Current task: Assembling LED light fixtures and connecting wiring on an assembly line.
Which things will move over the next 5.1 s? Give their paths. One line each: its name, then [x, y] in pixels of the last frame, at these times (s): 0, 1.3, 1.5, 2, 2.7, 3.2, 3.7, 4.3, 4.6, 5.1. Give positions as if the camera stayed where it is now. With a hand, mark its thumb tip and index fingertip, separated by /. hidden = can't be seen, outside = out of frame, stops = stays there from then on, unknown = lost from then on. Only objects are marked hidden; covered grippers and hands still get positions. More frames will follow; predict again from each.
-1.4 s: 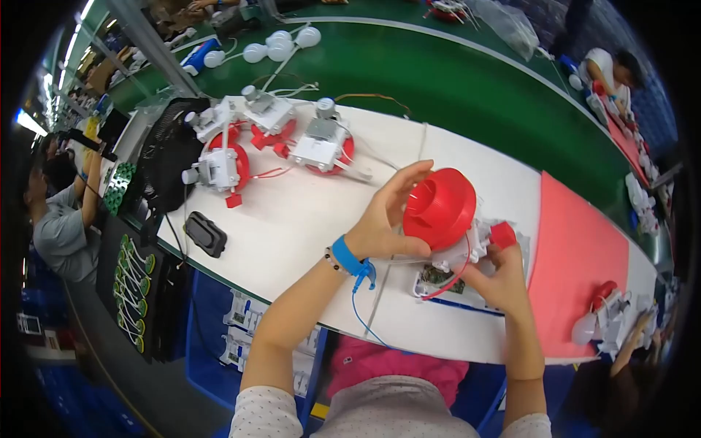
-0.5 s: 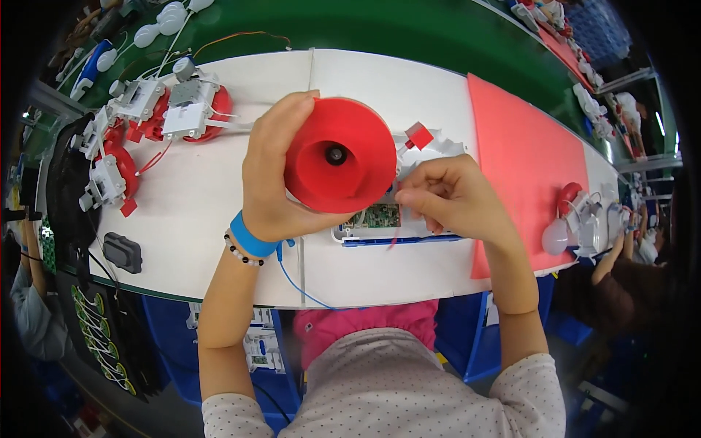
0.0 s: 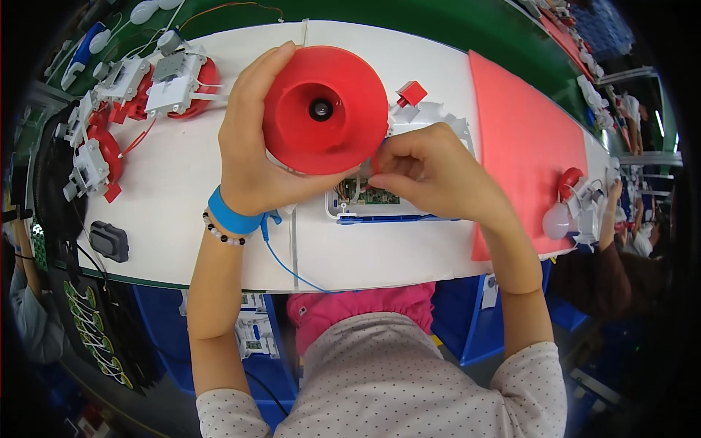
red cone reflector assembly: [325, 111] [336, 116] [335, 117] [338, 118] [337, 117] [335, 115] [328, 110] [334, 117] [337, 120] [324, 137]
left hand: [344, 156]/[293, 47] [348, 158]/[318, 63] [349, 154]/[318, 64] [351, 154]/[321, 65] [352, 148]/[325, 63] [350, 154]/[313, 60] [364, 151]/[309, 31] [359, 162]/[319, 57] [358, 161]/[325, 60] [340, 176]/[311, 87]
right hand: [380, 180]/[388, 174] [376, 201]/[382, 200] [374, 199]/[383, 202] [376, 194]/[380, 197] [377, 205]/[376, 199] [364, 176]/[377, 167] [378, 194]/[381, 186] [374, 195]/[374, 191] [373, 193]/[370, 186] [372, 205]/[359, 191]

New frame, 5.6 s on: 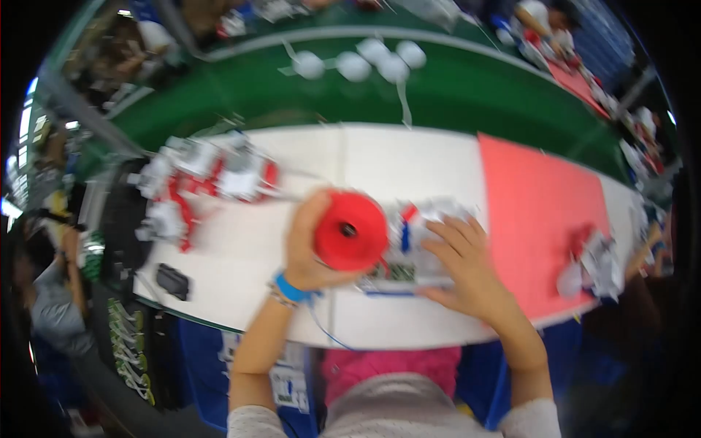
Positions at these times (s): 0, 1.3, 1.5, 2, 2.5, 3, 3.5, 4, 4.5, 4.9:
red cone reflector assembly: [350, 231] [526, 183] [551, 176] [543, 173] [544, 164] stops
white and blue housing with circuit board: [417, 252] [533, 224] [553, 214] [546, 210] stops
bunch of white wired LED bulbs: [370, 62] [370, 62] [370, 62] [370, 62] [464, 60] [477, 57] [467, 67] [482, 62] [472, 56] [470, 55]
left hand: [367, 261]/[329, 197] [457, 196]/[448, 122] [431, 136]/[412, 96] [406, 78]/[407, 56] [411, 74]/[407, 74] outside [397, 40]/[393, 45] [440, 62]/[425, 61] [437, 53]/[440, 59] [444, 84]/[449, 70]
right hand: [427, 286]/[428, 246] [530, 254]/[566, 196] [548, 241]/[581, 202] [535, 240]/[569, 209] [586, 241]/[596, 236] [512, 92]/[519, 90] [493, 63]/[501, 64] [452, 79]/[463, 81] [453, 84]/[457, 79] [458, 86]/[450, 83]

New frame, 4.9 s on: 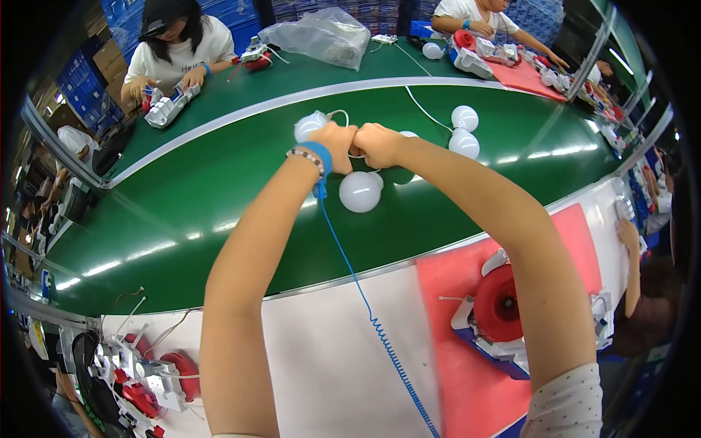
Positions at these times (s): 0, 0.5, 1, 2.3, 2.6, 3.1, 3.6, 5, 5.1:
bunch of white wired LED bulbs: [359, 175] [351, 149] [328, 135] [380, 178] [355, 202] [286, 185] [325, 256] outside outside
left hand: [351, 166]/[355, 139] [322, 128]/[324, 139] [344, 152]/[343, 155] [346, 207]/[354, 205] [334, 156]/[329, 130] [305, 300]/[325, 332] [388, 412]/[334, 338] outside/[315, 387] outside/[349, 384]
right hand: [371, 158]/[360, 157] [447, 103]/[457, 103] [490, 189]/[494, 193] [440, 168]/[449, 157] [416, 93]/[427, 103] [328, 164]/[300, 185] [387, 257]/[319, 268] outside outside

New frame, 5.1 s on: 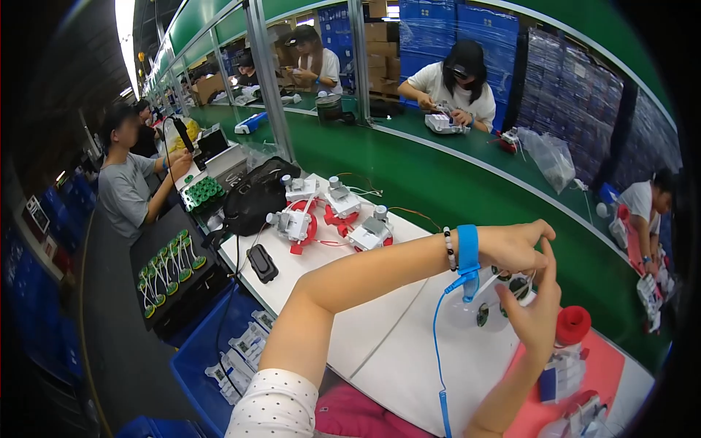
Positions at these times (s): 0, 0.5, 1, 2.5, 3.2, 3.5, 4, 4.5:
bunch of white wired LED bulbs: [493, 301] [502, 326] [471, 321] [464, 330] [465, 331] [471, 324] [460, 330] [462, 326]
left hand: [544, 263]/[546, 238] [548, 274]/[551, 243] [445, 268]/[450, 284] [431, 270]/[432, 277] [433, 268]/[439, 274] [438, 257]/[440, 263] [426, 263]/[430, 276] [418, 265]/[415, 277]
right hand: [506, 288]/[544, 239] [526, 265]/[520, 267] [475, 277]/[468, 277] [450, 281]/[448, 290] [446, 280]/[442, 289] [449, 267]/[445, 278] [433, 286]/[433, 296] [455, 290]/[466, 286]

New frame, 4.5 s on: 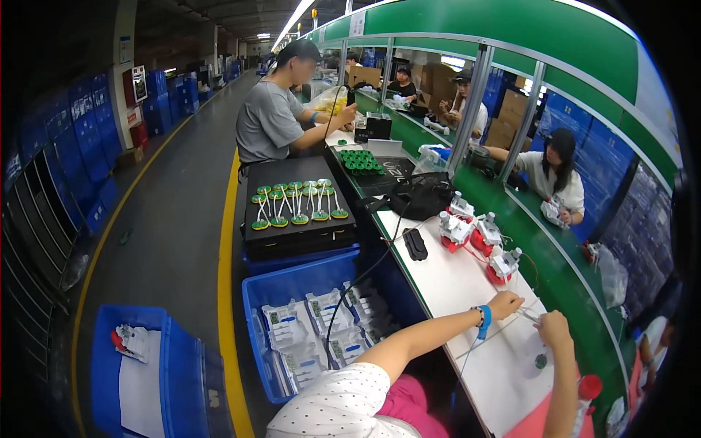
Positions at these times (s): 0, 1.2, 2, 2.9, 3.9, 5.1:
red cone reflector assembly: [589, 388] [589, 388] [589, 388] [589, 388] [589, 388] [551, 365]
white and blue housing with circuit board: [580, 422] [580, 422] [580, 422] [580, 422] [567, 406] [551, 384]
bunch of white wired LED bulbs: [528, 356] [498, 326] [513, 302] [516, 301] [522, 301] [522, 301]
white LED bulb with wire: hidden [500, 365] hidden [524, 336] [529, 343] [524, 339]
left hand: [522, 299]/[512, 308] [450, 294]/[444, 293] [455, 309]/[444, 311] [494, 342]/[505, 329] [516, 355]/[528, 349] [520, 350]/[527, 329]
right hand: [536, 327]/[543, 327] [475, 337]/[483, 325] [504, 338]/[513, 322] [500, 350]/[507, 329] [555, 412]/[593, 405] [531, 413]/[580, 375]

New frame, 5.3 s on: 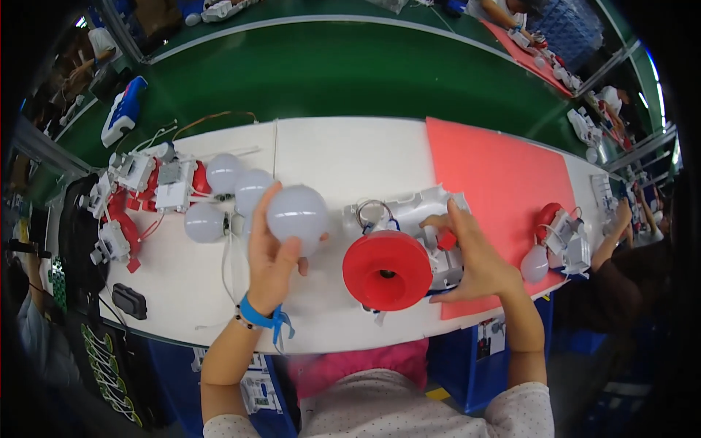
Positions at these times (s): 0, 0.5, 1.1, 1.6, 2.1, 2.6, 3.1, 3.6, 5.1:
white and blue housing with circuit board: [411, 243] [427, 239] stops
white LED bulb with wire: [297, 216] [199, 179] [95, 265] [157, 288] [260, 262] [274, 306] [252, 300] hidden outside
left hand: [301, 234]/[276, 186] [160, 206]/[196, 163] [85, 316]/[93, 227] [150, 324]/[141, 272] [271, 280]/[223, 240] [289, 310]/[246, 264] [351, 279]/[346, 246] [288, 270]/[297, 269] unknown
right hand: [436, 294]/[453, 198] [451, 285]/[471, 187] [350, 309]/[336, 310] [353, 278]/[337, 262] [337, 286]/[324, 279] [345, 280]/[343, 270] [364, 282]/[341, 265] [375, 308]/[354, 231] [402, 285]/[388, 220]

